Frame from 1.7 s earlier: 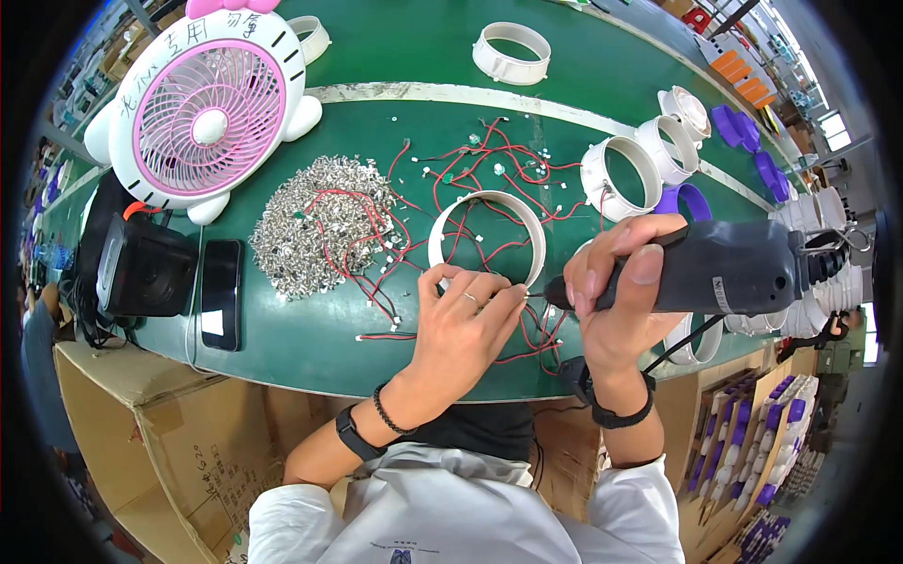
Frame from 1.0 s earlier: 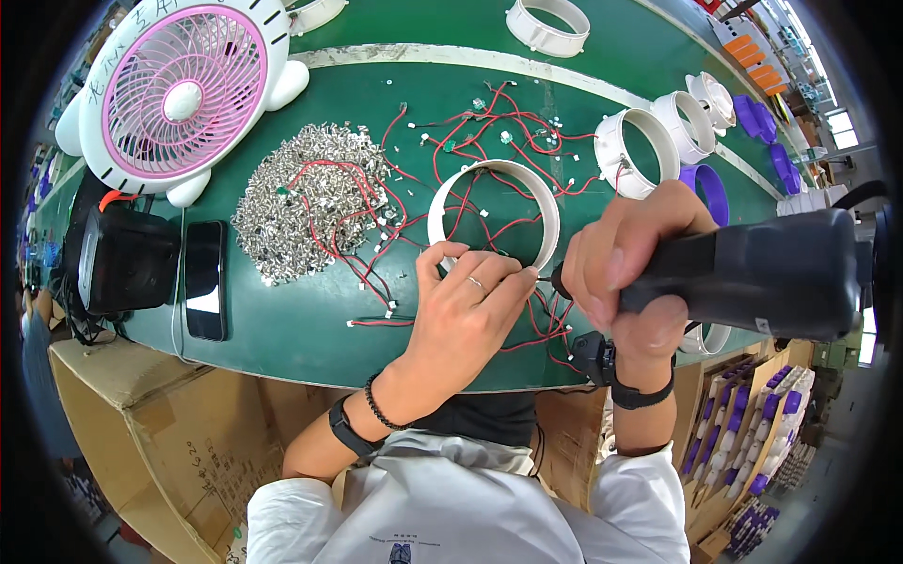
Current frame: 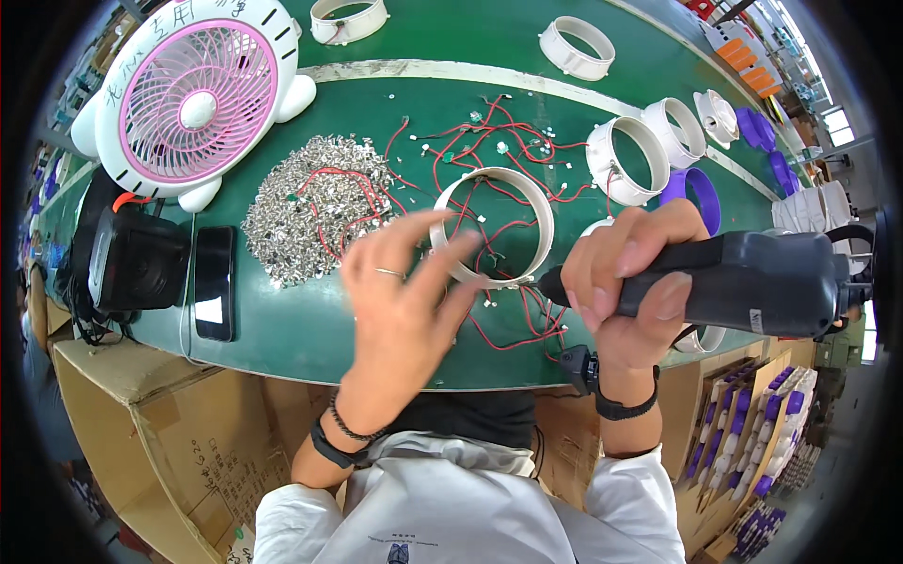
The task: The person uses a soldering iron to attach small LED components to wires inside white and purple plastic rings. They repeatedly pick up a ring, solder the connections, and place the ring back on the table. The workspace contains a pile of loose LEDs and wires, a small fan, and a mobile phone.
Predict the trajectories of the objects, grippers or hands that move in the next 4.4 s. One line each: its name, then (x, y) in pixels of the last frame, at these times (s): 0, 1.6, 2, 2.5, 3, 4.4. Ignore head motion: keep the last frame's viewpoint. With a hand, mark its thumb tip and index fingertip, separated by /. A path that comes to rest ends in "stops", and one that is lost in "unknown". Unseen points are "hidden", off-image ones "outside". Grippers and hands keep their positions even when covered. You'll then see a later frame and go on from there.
dark grey handheld electric tool: (713, 282) (781, 374) (788, 386) (788, 369) (787, 356) (742, 364)
white plastic ring: (492, 227) (512, 231) (538, 243) (601, 47) (580, 20) (676, 41)
white plastic ring: (348, 18) (348, 18) (348, 18) (348, 18) (348, 18) (519, 253)
left hand: (464, 277)/(464, 248) (516, 284)/(533, 264) (510, 297)/(530, 260) (541, 45)/(548, 34) (550, 23)/(552, 9) (502, 314)/(516, 293)
right hand: (688, 296)/(626, 253) (785, 390)/(745, 323) (789, 392)/(761, 340) (787, 377)/(759, 325) (782, 360)/(756, 317) (694, 373)/(677, 317)

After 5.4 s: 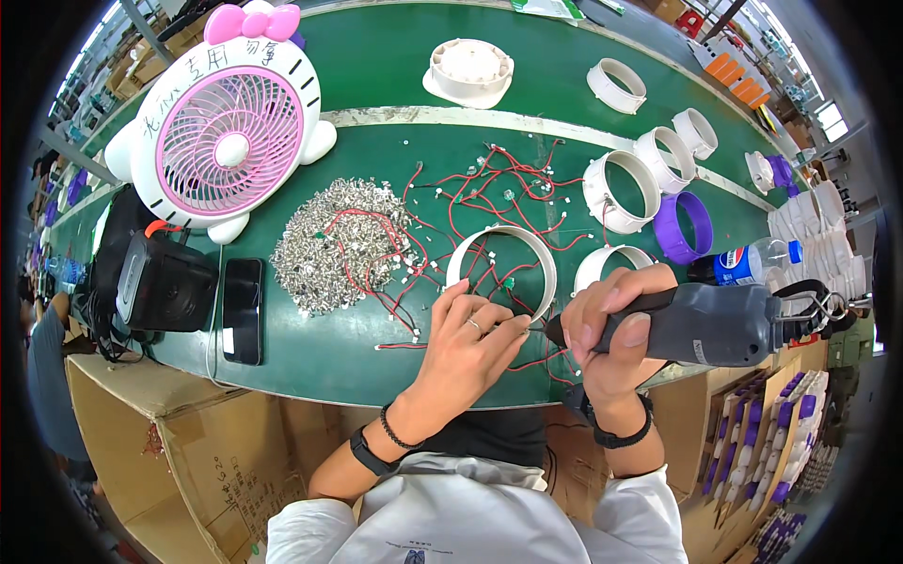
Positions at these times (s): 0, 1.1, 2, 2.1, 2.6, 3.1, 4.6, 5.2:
dark grey handheld electric tool: (680, 323) (685, 343) (660, 348) (661, 346) (658, 337) (657, 352) (758, 384) (776, 386)
white plastic ring: (501, 275) (507, 278) (506, 276) (505, 276) (508, 277) (506, 278) (532, 285) (583, 85)
left hand: (518, 339)/(528, 320) (495, 337)/(499, 306) (507, 344)/(511, 328) (507, 344)/(510, 329) (509, 342)/(512, 328) (510, 342)/(511, 329) (503, 321)/(519, 290) (487, 50)/(488, 34)
right hand: (643, 324)/(614, 294) (646, 344)/(614, 307) (606, 347)/(588, 307) (605, 346)/(588, 307) (598, 336)/(588, 305) (567, 344)/(581, 316) (749, 383)/(725, 346) (768, 388)/(741, 360)

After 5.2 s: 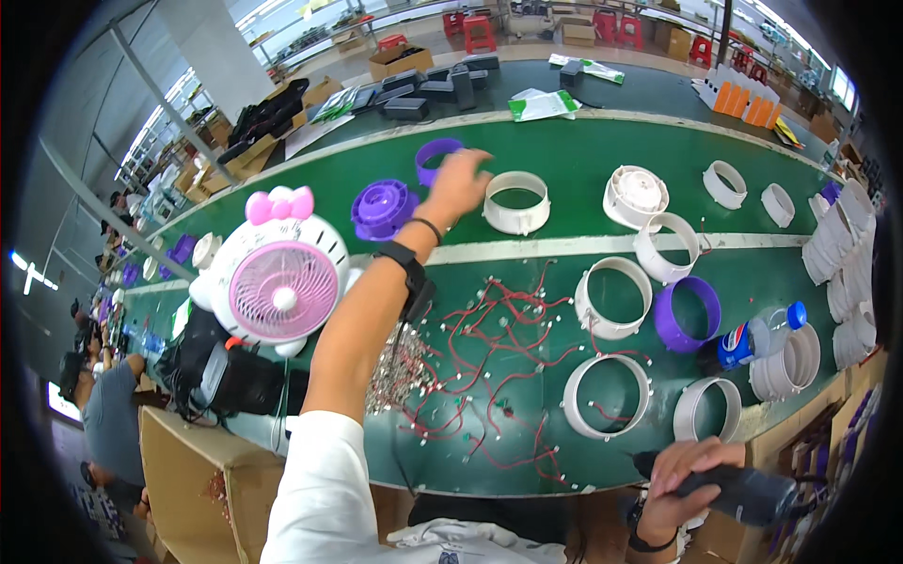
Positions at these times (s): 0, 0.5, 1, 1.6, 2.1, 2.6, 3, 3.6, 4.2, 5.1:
dark grey handheld electric tool: (734, 488) (719, 495) (583, 459) (536, 440) (521, 454) (524, 457) (503, 442) (496, 455) (589, 472) (670, 513)
purple plastic ring: (439, 161) (500, 281) (492, 384) (487, 384) (486, 384) (482, 387) (485, 386) (482, 386) (480, 387) (500, 399)
left hand: (485, 178)/(484, 161) (481, 333)/(505, 311) (505, 433)/(512, 418) (507, 435)/(511, 419) (507, 436)/(508, 421) (477, 429)/(476, 408) (490, 437)/(490, 423) (488, 433)/(488, 423) (484, 434)/(488, 416) (435, 398)/(435, 379)
right hand: (713, 495)/(700, 461) (696, 510)/(693, 464) (533, 461)/(545, 424) (501, 437)/(518, 408) (469, 444)/(502, 421) (489, 458)/(509, 417) (467, 439)/(491, 410) (442, 446)/(480, 420) (575, 479)/(573, 426) (637, 517)/(639, 471)

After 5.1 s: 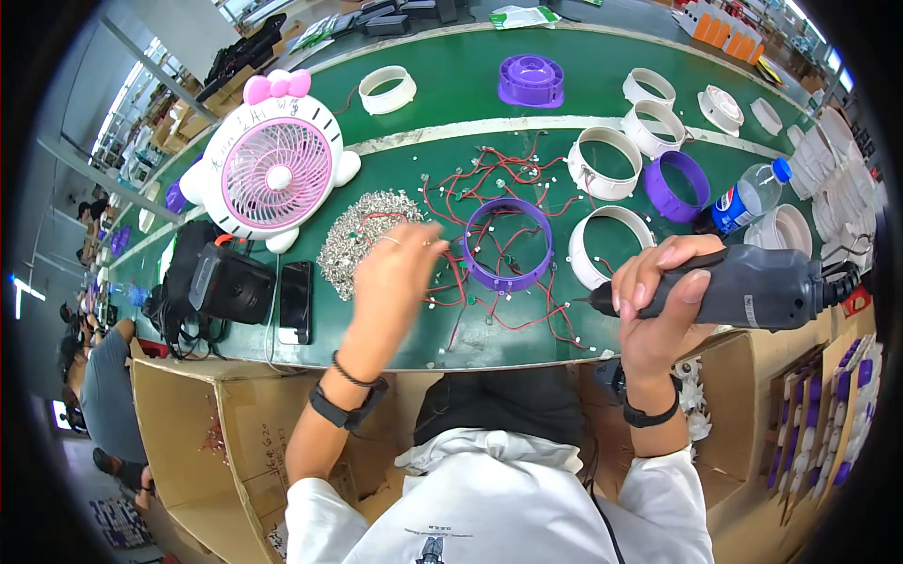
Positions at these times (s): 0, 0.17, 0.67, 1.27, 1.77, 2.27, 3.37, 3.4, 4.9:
dark grey handheld electric tool: (722, 288) (732, 292) (757, 324) (758, 324) (726, 328) (634, 253) (548, 266) (550, 268) (606, 240)
purple plastic ring: (506, 244) (506, 244) (466, 75) (498, 76) stops
white plastic ring: (387, 89) (387, 89) (387, 89) (425, 144) (514, 273) (487, 251) (475, 249) (475, 250) (462, 248)
left hand: (438, 253)/(437, 231) (477, 273)/(480, 249) (465, 100)/(467, 90) (477, 146)/(451, 127) (478, 308)/(497, 295) (500, 310)/(503, 291) (493, 308)/(494, 289) (491, 306)/(491, 286) (413, 266)/(407, 243)
right hand: (694, 283)/(673, 255) (710, 290)/(684, 260) (741, 334)/(712, 295) (753, 332)/(724, 299) (706, 332)/(675, 300) (577, 257)/(577, 238) (488, 282)/(516, 245) (497, 286)/(523, 241) (592, 226)/(574, 215)

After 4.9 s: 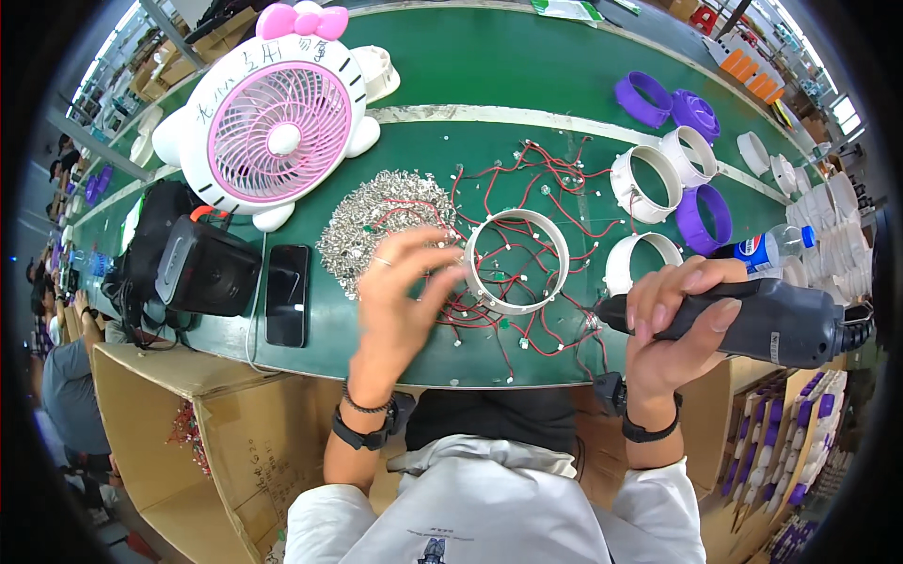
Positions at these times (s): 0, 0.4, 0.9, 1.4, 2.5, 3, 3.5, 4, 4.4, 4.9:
dark grey handheld electric tool: (734, 319) (745, 341) (759, 354) (770, 360) (779, 376) (788, 392) (778, 384) (753, 316) (706, 279) (687, 279)
white plastic ring: (516, 261) (518, 261) (543, 261) (629, 79) stops
white plastic ring: (643, 268) (643, 268) (643, 268) (643, 268) (643, 268) (644, 274) (523, 240) (534, 247) stops
left hand: (453, 273)/(451, 246) (493, 315)/(510, 293) (493, 315)/(525, 299) (522, 242)/(529, 197) (606, 208)/(615, 169) (621, 318)/(641, 307) (535, 288)/(558, 269) (538, 304)/(550, 280) (552, 311)/(554, 297) (553, 313)/(554, 296)
right hand: (738, 311)/(693, 276) (749, 340)/(711, 302) (747, 354)/(722, 316) (755, 357)/(734, 322) (771, 378)/(751, 345) (784, 395)/(766, 361) (772, 388)/(750, 347) (729, 317)/(700, 276) (670, 276)/(646, 256) (646, 272)/(628, 257)

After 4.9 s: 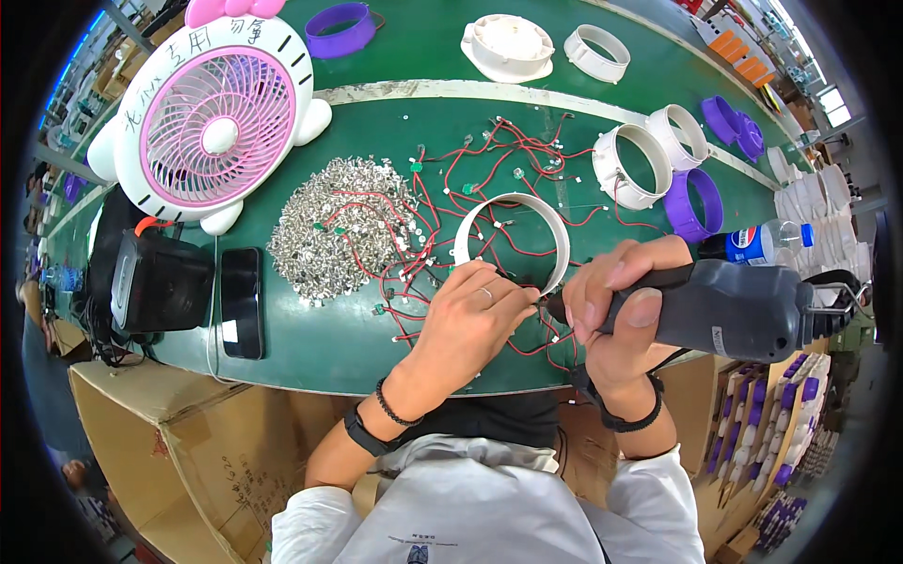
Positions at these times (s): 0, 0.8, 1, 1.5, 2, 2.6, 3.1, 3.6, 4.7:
dark grey handheld electric tool: (694, 306) (730, 346) (718, 325) (679, 317) (733, 353) (779, 368) (786, 387) stops
white plastic ring: (512, 245) (514, 248) (515, 249) (512, 250) (514, 251) (529, 244) (537, 246) (577, 86) (736, 93)
purple plastic ring: (340, 30) (340, 30) (340, 30) (340, 30) (340, 30) (340, 30) (340, 30) (340, 30) (550, 275)
left hand: (529, 315)/(530, 297) (526, 313)/(530, 292) (514, 307)/(518, 278) (512, 320)/(514, 304) (513, 310)/(513, 295) (506, 296)/(523, 286) (491, 337)/(499, 319) (541, 130)/(552, 114) (475, 282)/(505, 277)
right hand: (648, 301)/(621, 270) (702, 348)/(669, 285) (690, 330)/(639, 277) (614, 317)/(599, 281) (712, 355)/(660, 293) (781, 368)/(739, 319) (784, 385)/(759, 338) (781, 405)/(760, 354) (771, 398)/(751, 348)

